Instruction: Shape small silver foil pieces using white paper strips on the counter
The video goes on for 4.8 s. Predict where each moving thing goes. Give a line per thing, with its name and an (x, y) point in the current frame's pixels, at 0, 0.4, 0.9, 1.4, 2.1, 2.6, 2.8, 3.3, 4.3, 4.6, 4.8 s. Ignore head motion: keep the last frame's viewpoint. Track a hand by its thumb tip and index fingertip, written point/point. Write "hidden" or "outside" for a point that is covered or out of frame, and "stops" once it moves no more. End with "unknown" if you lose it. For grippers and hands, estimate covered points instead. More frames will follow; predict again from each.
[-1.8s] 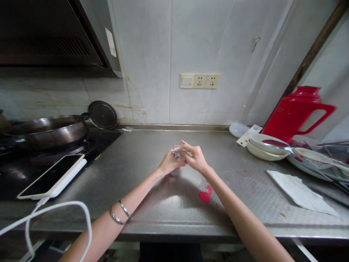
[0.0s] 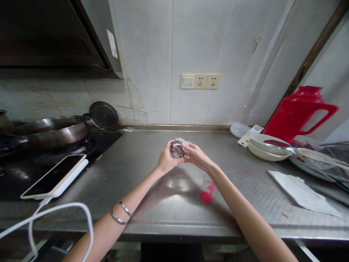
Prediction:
left hand: (187, 159)/(178, 143) (187, 167)/(176, 138) (187, 166)/(180, 140) (188, 163)/(179, 141) (189, 165)/(179, 145) (187, 160)/(178, 145) (189, 164)/(180, 146) (187, 160)/(179, 147) (189, 157)/(179, 145) (188, 154)/(180, 145) (186, 152)/(177, 144)
right hand: (183, 146)/(177, 143) (179, 151)/(176, 148) (187, 139)/(180, 148) (189, 138)/(182, 149) (186, 143)/(185, 147) (185, 146)/(182, 147) (190, 140)/(188, 144) (186, 145)/(182, 147) (190, 141)/(185, 142) (187, 146)/(181, 145) (189, 143)/(186, 146)

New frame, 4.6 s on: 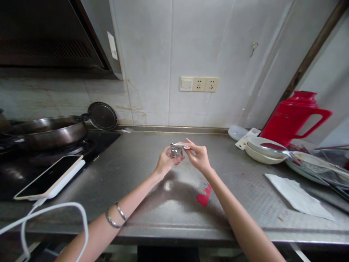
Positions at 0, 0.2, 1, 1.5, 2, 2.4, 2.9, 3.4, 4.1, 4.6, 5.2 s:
shiny faceted silver piece: (176, 151) (174, 149) (173, 149) (170, 146) (176, 149) (176, 150) (179, 151) (177, 153) (177, 154) (178, 156) (178, 159)
small folded white paper strip: (181, 146) (183, 143) (177, 147) (177, 150) (182, 140) (180, 141) (185, 142) (183, 144) (182, 143) (182, 142) (175, 150)
left hand: (185, 157)/(177, 147) (183, 154)/(174, 146) (182, 155)/(174, 147) (179, 150)/(172, 144) (184, 158)/(174, 143) (184, 158)/(176, 145) (184, 170)/(173, 138) (185, 167)/(177, 144) (186, 166)/(177, 146) unknown
right hand: (184, 148)/(178, 147) (186, 145)/(183, 148) (182, 149)/(175, 150) (182, 153)/(173, 150) (184, 144)/(180, 143) (177, 156)/(175, 142) (181, 146)/(178, 145) (182, 143)/(177, 147) (184, 144)/(181, 148) (185, 144)/(182, 148) (180, 150)/(176, 153)

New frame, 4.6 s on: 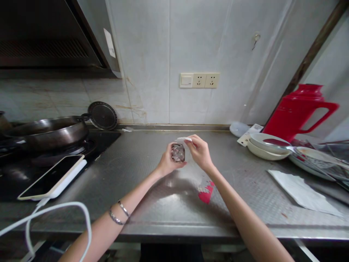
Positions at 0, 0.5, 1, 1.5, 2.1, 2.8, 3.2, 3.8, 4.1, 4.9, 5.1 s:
shiny faceted silver piece: (179, 154) (180, 157) (179, 154) (178, 152) (172, 150) (172, 148) (174, 147) (177, 150) (180, 152) (177, 149) (176, 149)
small folded white paper strip: (183, 140) (176, 148) (177, 146) (180, 143) (172, 152) (177, 147) (187, 139) (182, 141) (185, 141) (191, 144) (190, 144)
right hand: (186, 142)/(183, 145) (181, 148)/(177, 151) (183, 149)/(174, 146) (186, 146)/(177, 144) (180, 157)/(170, 154) (182, 149)/(174, 147) (189, 140)/(185, 142) (177, 151)/(176, 144) (180, 144)/(177, 146) (187, 141)/(190, 141) (192, 141)/(188, 143)

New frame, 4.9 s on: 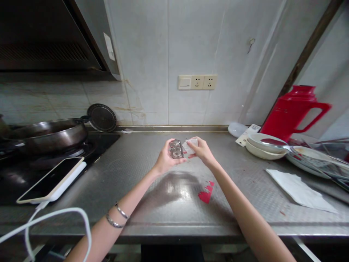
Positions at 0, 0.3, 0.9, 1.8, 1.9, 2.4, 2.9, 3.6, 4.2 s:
small folded white paper strip: (190, 145) (189, 145) (185, 142) (184, 143) (183, 140) (179, 145) (178, 146) (173, 157) (177, 144)
left hand: (187, 161)/(176, 141) (186, 161)/(177, 142) (188, 166)/(180, 145) (188, 167)/(181, 145) (188, 167)/(181, 144) (187, 167)/(181, 147) (185, 164)/(176, 146) (181, 162)/(175, 148) (187, 158)/(179, 148)
right hand: (186, 142)/(189, 141) (191, 141)/(187, 143) (189, 143)/(190, 141) (186, 146)/(184, 142) (187, 143)/(185, 138) (183, 146)/(179, 147) (185, 146)/(179, 147) (179, 157)/(171, 158) (184, 148)/(178, 146)

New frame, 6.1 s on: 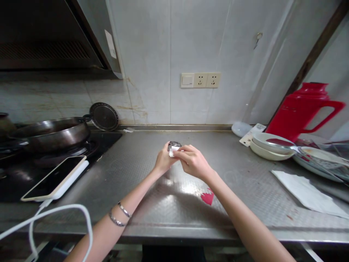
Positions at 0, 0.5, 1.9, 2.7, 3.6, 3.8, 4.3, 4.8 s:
shiny faceted silver piece: (174, 147) (175, 147) (178, 149) (179, 153) (179, 154) (180, 153) (177, 154) (179, 150)
small folded white paper strip: (173, 151) (184, 140) (183, 141) (184, 144) (177, 147) (185, 140) (174, 149) (186, 137)
left hand: (180, 157)/(176, 146) (184, 152)/(177, 146) (188, 158)/(179, 145) (187, 167)/(180, 142) (187, 163)/(179, 146) (188, 163)/(180, 145) (186, 161)/(179, 147) (188, 157)/(181, 148)
right hand: (182, 156)/(172, 156) (190, 143)/(184, 143) (179, 153)/(179, 140) (184, 143)/(180, 147) (181, 149)/(176, 150) (188, 141)/(183, 143) (181, 154)/(172, 153) (189, 141)/(185, 140)

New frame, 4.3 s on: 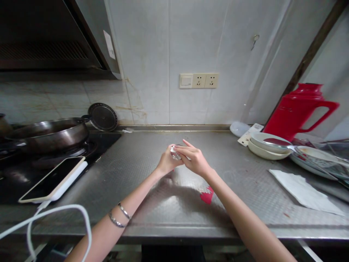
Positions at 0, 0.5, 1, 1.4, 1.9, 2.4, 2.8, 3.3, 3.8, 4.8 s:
shiny faceted silver piece: (176, 154) (178, 150) (174, 147) (179, 150) (183, 148) (179, 152) (181, 155) (176, 153) (176, 155) (177, 150)
small folded white paper strip: (173, 149) (185, 137) (179, 146) (182, 140) (185, 140) (184, 144) (182, 144) (176, 150) (173, 149) (178, 144)
left hand: (185, 161)/(178, 147) (187, 157)/(180, 148) (184, 152)/(177, 146) (188, 160)/(180, 144) (188, 166)/(172, 138) (189, 165)/(178, 145) (189, 167)/(180, 147) (185, 161)/(174, 146) (185, 163)/(179, 150) (188, 156)/(181, 147)
right hand: (180, 154)/(171, 153) (188, 141)/(184, 140) (184, 144)/(180, 145) (183, 144)/(179, 142) (184, 144)/(180, 143) (184, 145)/(183, 147) (184, 146)/(179, 146) (180, 149)/(175, 149) (181, 155)/(171, 152) (183, 148)/(178, 144)

